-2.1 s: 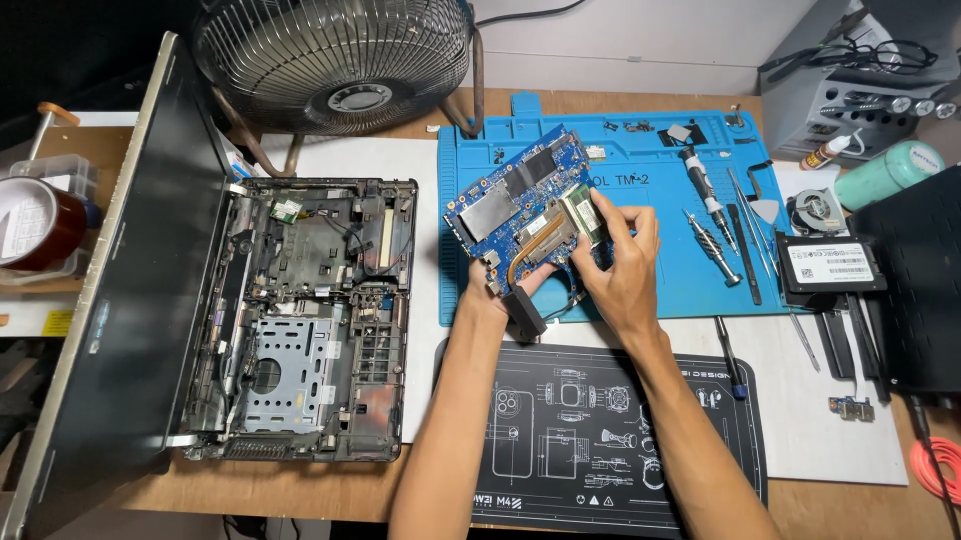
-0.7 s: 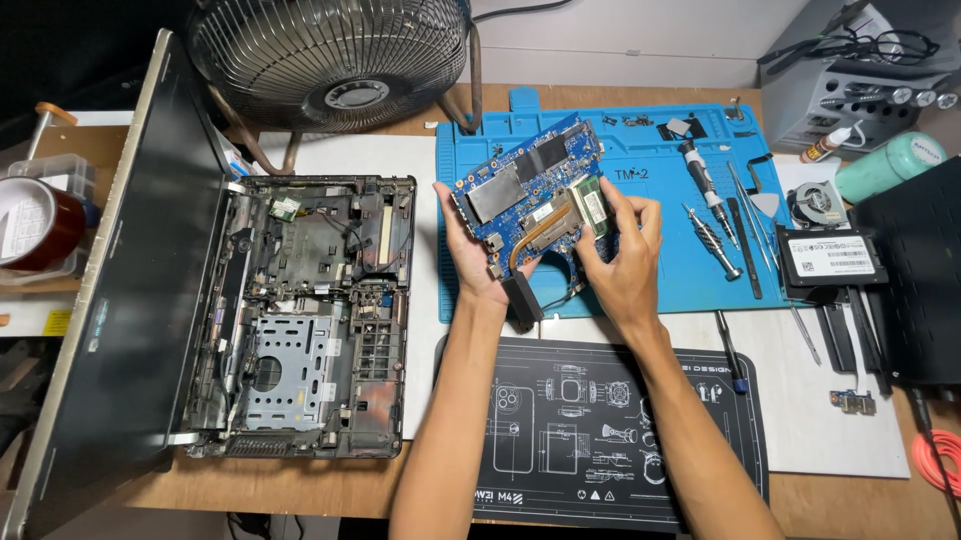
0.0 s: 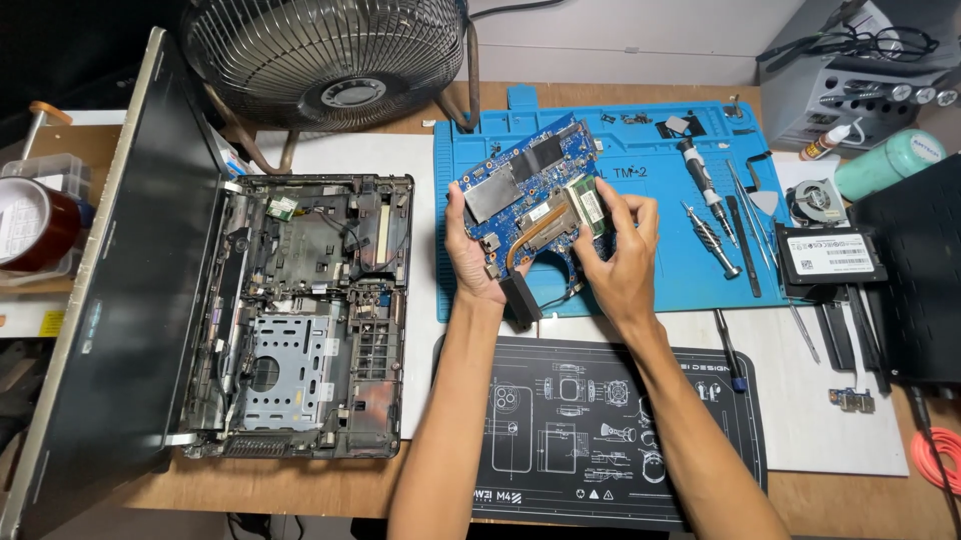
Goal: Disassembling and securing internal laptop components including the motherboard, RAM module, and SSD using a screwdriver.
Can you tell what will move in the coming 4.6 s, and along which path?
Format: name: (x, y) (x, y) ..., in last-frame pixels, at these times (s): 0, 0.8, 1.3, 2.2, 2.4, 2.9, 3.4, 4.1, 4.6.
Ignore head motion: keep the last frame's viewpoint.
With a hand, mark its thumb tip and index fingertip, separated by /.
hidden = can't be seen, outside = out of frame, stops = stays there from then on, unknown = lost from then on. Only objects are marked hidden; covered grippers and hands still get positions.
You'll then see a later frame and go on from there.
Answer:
blue laptop motherboard: (533, 204) (529, 205) (531, 198) (549, 171) (597, 144) (585, 149) (467, 248) (470, 247) (579, 141)
left hand: (454, 184)/(502, 159) (445, 191)/(491, 162) (436, 184)/(487, 149) (426, 187)/(487, 164) (430, 171)/(493, 138) (451, 176)/(498, 145) (415, 170)/(463, 130) (410, 183)/(431, 134) (478, 166)/(522, 168)
right hand: (586, 232)/(598, 183) (583, 236)/(594, 187) (588, 227)/(605, 177) (631, 206)/(628, 177) (658, 193)/(664, 170) (653, 207)/(669, 177) (539, 267)/(520, 265) (563, 261)/(531, 255) (637, 199)/(668, 181)

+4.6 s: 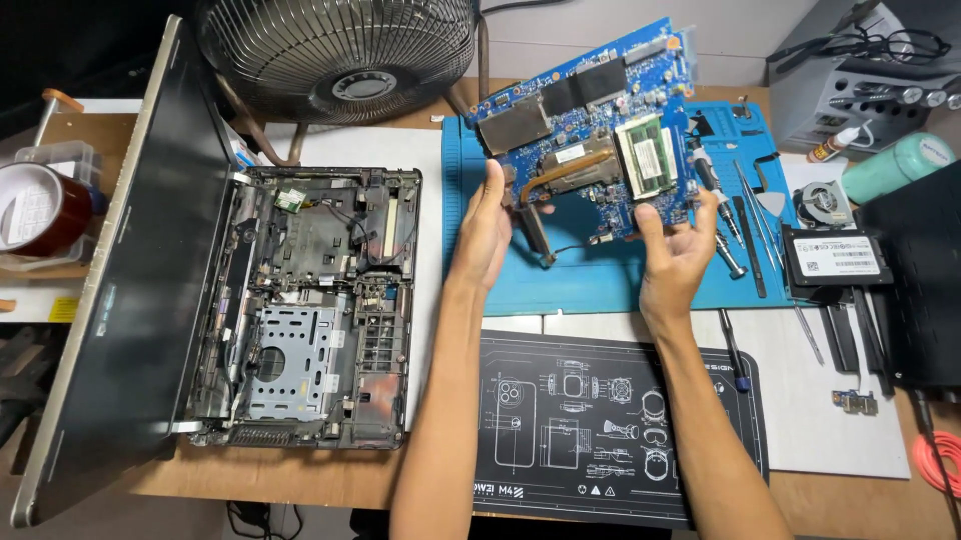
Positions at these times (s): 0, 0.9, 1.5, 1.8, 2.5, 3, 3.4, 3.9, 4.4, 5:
blue laptop motherboard: (589, 138) (540, 213) stops
left hand: (487, 162)/(530, 165) (487, 189)/(471, 194) (490, 194)/(497, 209) (477, 188)/(474, 196) (482, 189)/(471, 182) (480, 193)/(470, 185) (520, 193)/(495, 170) (639, 158)/(627, 144) (667, 173)/(661, 164) (680, 178)/(680, 168)
right hand: (645, 198)/(677, 180) (613, 220)/(615, 229) (608, 227)/(612, 240) (608, 224)/(614, 237) (607, 224)/(614, 236) (606, 225)/(618, 237) (607, 224)/(617, 239) (618, 223)/(625, 242) (624, 230)/(622, 236) (620, 231)/(621, 228)

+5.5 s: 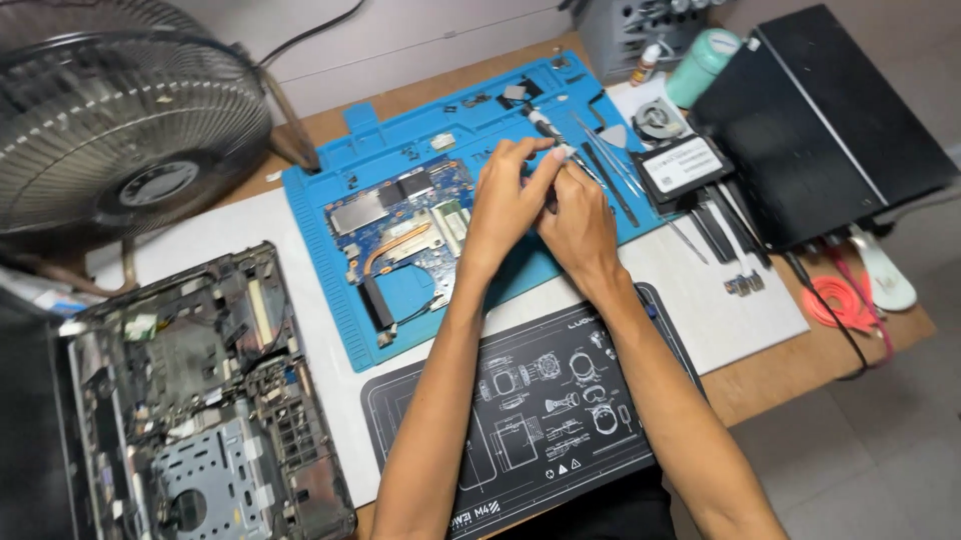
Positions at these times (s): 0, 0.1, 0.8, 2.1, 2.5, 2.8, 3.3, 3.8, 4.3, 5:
2.5-inch SSD with green and white labels: (682, 165) (682, 165) (682, 165) (674, 160) (679, 154) (671, 154) (605, 159) (563, 150) (489, 131) (471, 118)
black metal drive caddy: hidden hidden hidden hidden hidden (661, 205) (655, 181) (655, 151) (533, 134) (475, 114)
left hand: (563, 154)/(558, 138) (607, 158)/(599, 134) (678, 199)/(665, 166) (682, 212)/(683, 189) (660, 197)/(663, 175) (644, 181)/(618, 144) (593, 156)/(594, 157) (542, 131)/(555, 144) (470, 109)/(481, 117) (447, 98)/(460, 108)
right hand: (539, 188)/(543, 186) (593, 176)/(602, 175) (657, 202)/(704, 151) (650, 212)/(684, 164) (657, 183)/(692, 156) (681, 166)/(694, 148) (681, 177)/(687, 184) (691, 142)/(696, 155) (535, 122)/(539, 125) (471, 122)/(491, 128)

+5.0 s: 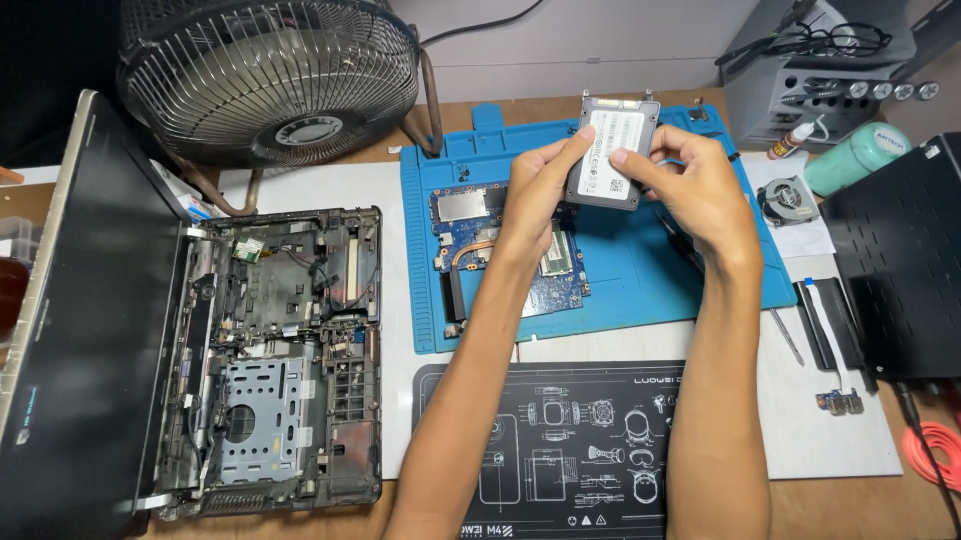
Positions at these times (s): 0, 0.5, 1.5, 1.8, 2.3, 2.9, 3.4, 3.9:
2.5-inch SSD with green and white labels: (611, 153) (737, 124) (685, 123) (682, 121) (664, 121) (634, 142) (633, 143) (609, 154)
black metal drive caddy: (616, 150) (608, 159) (601, 131) (591, 128) (619, 142) (612, 146) (609, 147) (600, 160)
left hand: (598, 129)/(601, 140) (585, 156)/(591, 116) (558, 128)/(594, 115) (552, 122)/(609, 112) (603, 134)/(617, 106) (598, 133)/(617, 105) (595, 142)/(609, 110) (563, 119)/(606, 100)
right hand: (611, 158)/(626, 167) (802, 79)/(708, 95) (689, 99)/(701, 86) (662, 109)/(690, 83) (637, 122)/(701, 65) (604, 141)/(656, 95) (603, 143)/(652, 96) (578, 170)/(616, 110)

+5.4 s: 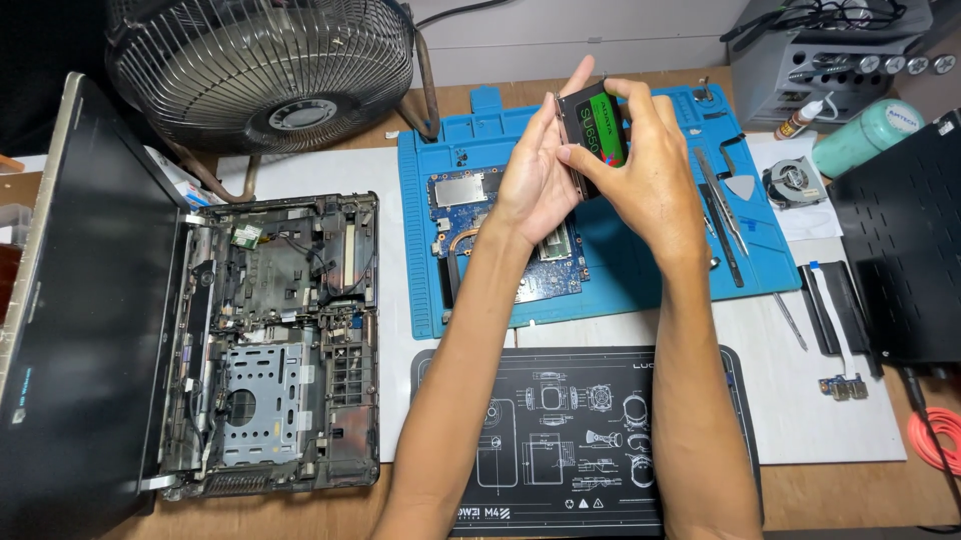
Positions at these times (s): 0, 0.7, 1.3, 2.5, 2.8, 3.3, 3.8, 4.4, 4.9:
2.5-inch SSD with green and white labels: (595, 132) (593, 129) (557, 130) (571, 128) (573, 130) (576, 134) (553, 148) (544, 152) (541, 147)
black metal drive caddy: (587, 138) (588, 133) (559, 133) (571, 131) (573, 133) (576, 137) (553, 151) (547, 156) (544, 150)
left hand: (553, 93)/(588, 60) (560, 95)/(579, 58) (574, 118)/(565, 94) (565, 115)/(570, 75) (563, 118)/(569, 75) (565, 125)/(569, 103) (575, 120)/(575, 111) (547, 120)/(558, 110) (546, 127)/(540, 106)
right hand: (565, 153)/(601, 89) (551, 150)/(600, 84) (600, 123)/(605, 121) (609, 137)/(614, 155) (612, 140)/(615, 158) (614, 146)/(614, 146) (596, 163)/(591, 160) (685, 141)/(683, 152) (674, 232)/(683, 217)

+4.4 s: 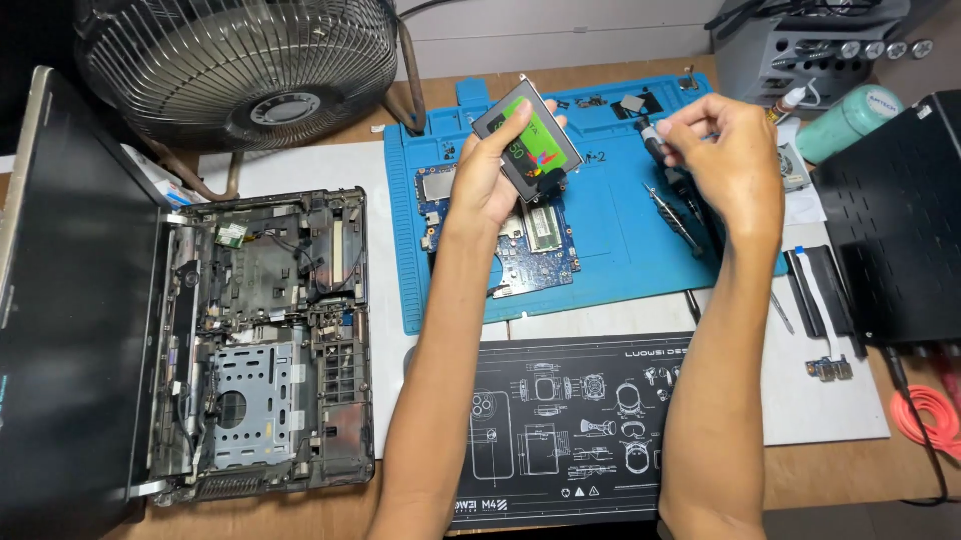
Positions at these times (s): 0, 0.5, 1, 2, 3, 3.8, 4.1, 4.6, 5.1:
2.5-inch SSD with green and white labels: (527, 139) (523, 135) (520, 135) (517, 140) (507, 138) stops
black metal drive caddy: (530, 144) (527, 138) (524, 138) (519, 143) (509, 141) (508, 143) stops
black and silver precision screwdriver: (676, 222) (669, 218) (665, 167) (651, 169) (645, 169) (647, 167) (646, 168) (643, 165) (654, 156)
left hand: (529, 108)/(539, 98) (528, 114)/(521, 94) (526, 113)/(524, 96) (526, 116)/(532, 103) (515, 115)/(521, 101) (515, 117)/(520, 102) (516, 115)/(520, 103) (510, 115)/(516, 102) (507, 116)/(514, 103)
right hand: (666, 126)/(664, 136) (658, 218)/(667, 202) (645, 165)/(649, 167) (634, 179)/(641, 177) (632, 174)/(635, 178) (631, 173)/(635, 177) (632, 172)/(636, 176) (631, 168)/(636, 172) (649, 166)/(644, 157)

